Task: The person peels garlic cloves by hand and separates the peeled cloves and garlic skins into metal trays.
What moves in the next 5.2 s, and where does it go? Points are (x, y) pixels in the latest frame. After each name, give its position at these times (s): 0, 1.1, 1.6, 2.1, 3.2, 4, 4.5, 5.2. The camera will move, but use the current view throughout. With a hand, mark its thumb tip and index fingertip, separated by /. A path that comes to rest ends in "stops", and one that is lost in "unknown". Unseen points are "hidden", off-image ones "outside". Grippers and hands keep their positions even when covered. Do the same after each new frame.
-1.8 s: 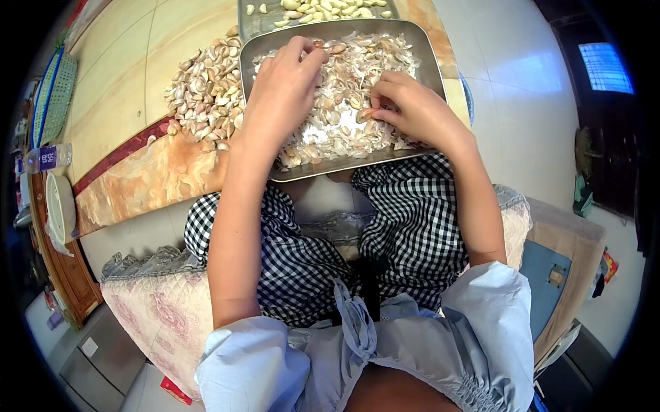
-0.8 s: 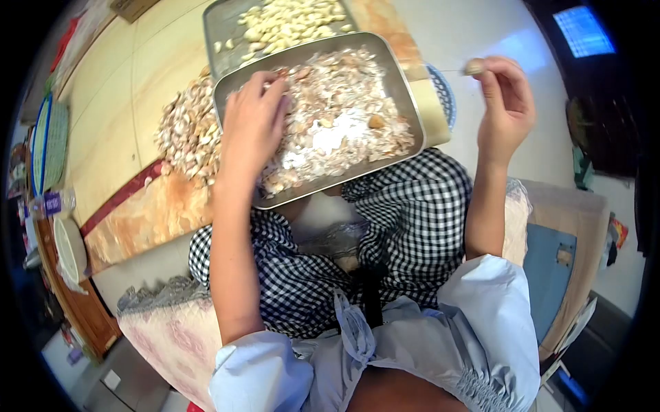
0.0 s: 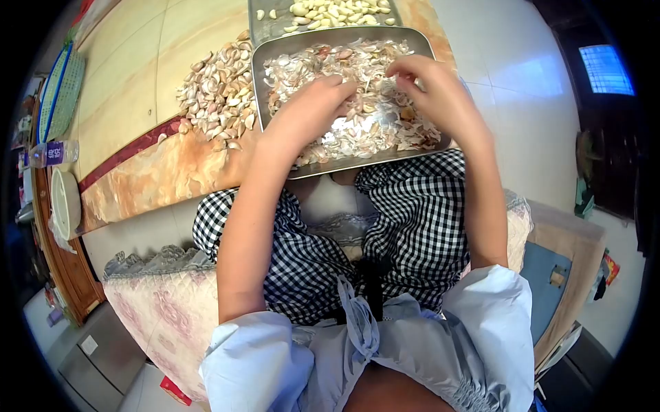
pile of papery garlic skins: (356, 101) (348, 103) (347, 102) (346, 104) (345, 103) (350, 102) (349, 104) (351, 121)
left hand: (346, 104)/(352, 89) (341, 94)/(342, 82) (299, 78)/(315, 67) (317, 74)/(324, 62) (326, 82)/(316, 73) (327, 62)/(329, 59) (309, 53)/(321, 53) (299, 55)/(335, 46)
right hand: (392, 80)/(386, 67) (368, 100)/(369, 85) (364, 90)/(366, 83) (361, 75)/(364, 69) (362, 77)/(359, 69) (368, 79)/(372, 68) (335, 90)/(344, 90) (403, 37)/(357, 35)

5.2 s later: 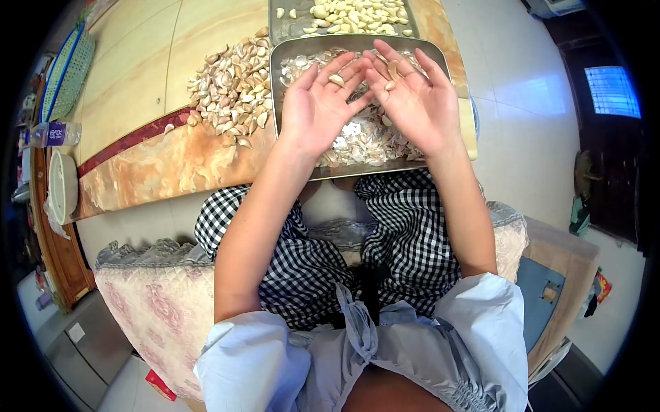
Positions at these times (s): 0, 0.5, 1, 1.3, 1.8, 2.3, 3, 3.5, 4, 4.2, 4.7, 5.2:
handful of small garlic cloves: (336, 80) (347, 87) (314, 77) (314, 76) (306, 76) (324, 83) (298, 75) (292, 75) (290, 72) (284, 68) (288, 73) (279, 72)
pile of papery garlic skins: (363, 129) (363, 129) (361, 109) (359, 109) (362, 110) (364, 113) (360, 105) (361, 106) (355, 111) stops
left hand: (316, 59)/(352, 54) (325, 66)/(353, 58) (305, 55)/(321, 47) (305, 54)/(321, 48) (301, 55)/(314, 48) (323, 55)/(345, 58) (299, 42)/(308, 52) (290, 42)/(299, 52) (288, 42)/(297, 52) (278, 39)/(288, 50) (287, 44)/(295, 53) (278, 41)/(284, 51)
right hand: (420, 51)/(376, 45) (407, 46)/(349, 34) (382, 108)/(378, 101) (371, 125)/(373, 116) (394, 136)/(389, 126) (383, 102)/(383, 95) (361, 143)/(358, 133) (334, 154)/(323, 145) (380, 113)/(376, 103) (357, 125)/(348, 117) (368, 127)/(365, 117) (371, 117)/(365, 106)

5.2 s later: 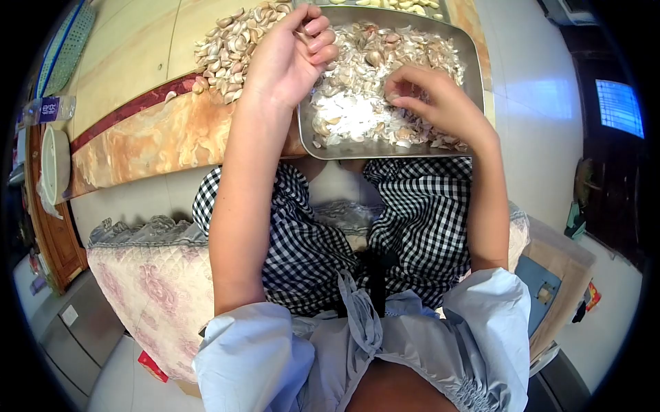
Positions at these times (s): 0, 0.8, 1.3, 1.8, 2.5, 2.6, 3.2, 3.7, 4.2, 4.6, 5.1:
pile of papery garlic skins: (379, 88) (380, 87) (386, 80) (395, 81) (389, 86) (391, 87) (389, 87) (402, 84) (397, 84) (394, 82) (387, 90)
left hand: (305, 4)/(312, 14) (323, 45)/(314, 44) (315, 83)/(316, 39) (352, 68)/(366, 39) (338, 67)/(327, 56) (347, 62)/(336, 55) (314, 29)/(311, 30) (308, 24)/(302, 27) (303, 16)/(296, 16) (307, 19)/(301, 26) (308, 19)/(303, 26)
right hand: (399, 97)/(393, 85) (414, 73)/(379, 55) (428, 66)/(400, 38) (425, 59)/(417, 51) (405, 53)/(408, 47) (409, 56)/(415, 51) (409, 60)/(407, 41) (347, 83)/(342, 65) (350, 84)/(347, 73) (368, 68)/(330, 32) (390, 82)/(360, 77)

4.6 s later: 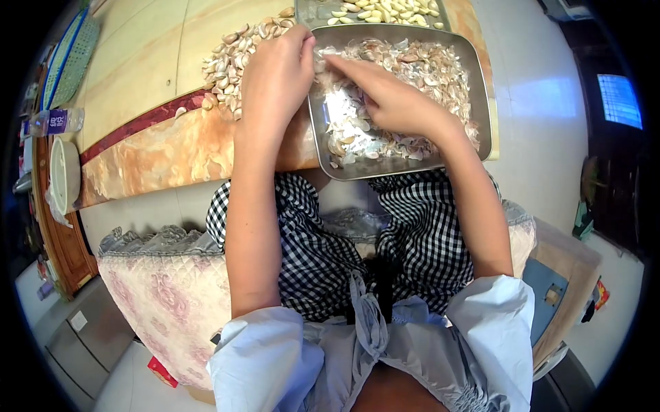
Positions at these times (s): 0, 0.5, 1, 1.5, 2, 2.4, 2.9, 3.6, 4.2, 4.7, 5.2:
small pale garlic clove: hidden hidden hidden hidden (406, 85) (403, 98) hidden hidden hidden hidden hidden
small pale garlic clove: hidden hidden hidden hidden hidden hidden hidden (425, 96) (411, 97) hidden hidden
pile of papery garlic skins: (397, 98) (390, 105) (393, 103) (395, 101) (399, 104) (412, 120) (407, 102) (403, 101) (407, 117) (407, 103) (404, 102)
left hand: (311, 37)/(305, 44) (313, 38)/(307, 44) (336, 49)/(329, 49) (379, 90)/(372, 81) (375, 62)/(363, 53) (368, 40)/(420, 57) (395, 63)/(391, 53) (381, 85)/(374, 77) (394, 50)/(428, 75) (401, 100)/(401, 84) (386, 83)/(379, 70)
right hand: (372, 83)/(334, 49) (394, 97)/(364, 93) (429, 85)/(411, 77) (417, 114)/(409, 100) (412, 92)/(408, 81) (413, 94)/(408, 70) (450, 92)/(438, 88) (427, 97)/(432, 89) (422, 93)/(410, 73) (437, 79)/(425, 63) (437, 71)/(437, 65)

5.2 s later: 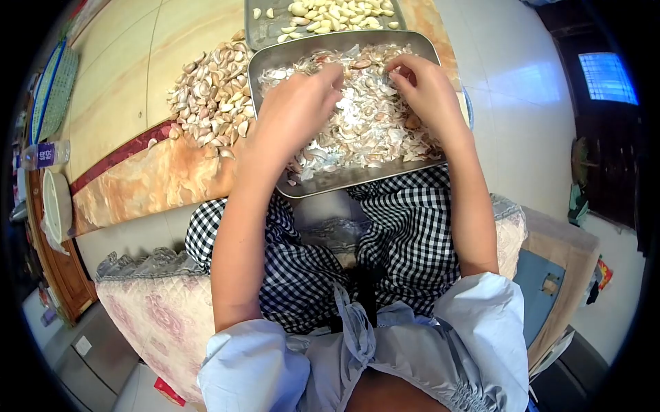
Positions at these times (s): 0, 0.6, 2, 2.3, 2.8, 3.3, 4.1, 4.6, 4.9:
pile of papery garlic skins: (359, 109) (358, 107) (350, 103) (345, 106) (349, 100) (349, 100) (349, 100) (359, 103) (354, 102)
left hand: (338, 93)/(329, 81) (342, 110)/(335, 97) (328, 124)/(324, 126) (318, 106)/(311, 109) (335, 46)/(339, 60) (359, 68)/(350, 84) (357, 51)/(363, 74) (363, 79)/(360, 68) (344, 104)/(359, 90)
right hand: (394, 71)/(394, 65) (388, 78)/(385, 70) (352, 75)/(346, 64) (346, 77)/(347, 70) (372, 60)/(370, 49) (369, 88)/(376, 80) (372, 82)/(372, 77) (408, 83)/(389, 54) (413, 67)/(396, 46)

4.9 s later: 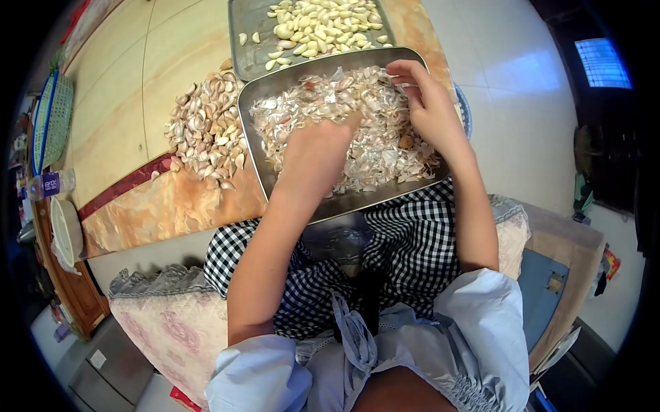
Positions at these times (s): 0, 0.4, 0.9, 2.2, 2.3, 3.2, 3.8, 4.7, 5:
round brown garlic piece: (406, 141) (406, 141) (406, 141) (406, 141) (384, 147) (389, 87) (389, 87) hidden hidden
left hand: (343, 132)/(357, 115) (337, 134)/(346, 120) (334, 131)/(337, 114) (339, 151)/(360, 128) (325, 139)/(341, 112) (322, 133)/(324, 125) (322, 123)/(330, 96) (309, 126)/(313, 121) (312, 118)/(316, 104)
right hand: (411, 88)/(393, 67) (357, 88)/(351, 74) (379, 87)/(375, 78) (403, 133)/(400, 122) (392, 143)/(391, 131) (416, 149)/(394, 152) (368, 134)/(364, 123) (354, 109)/(357, 98) (379, 94)/(377, 85)

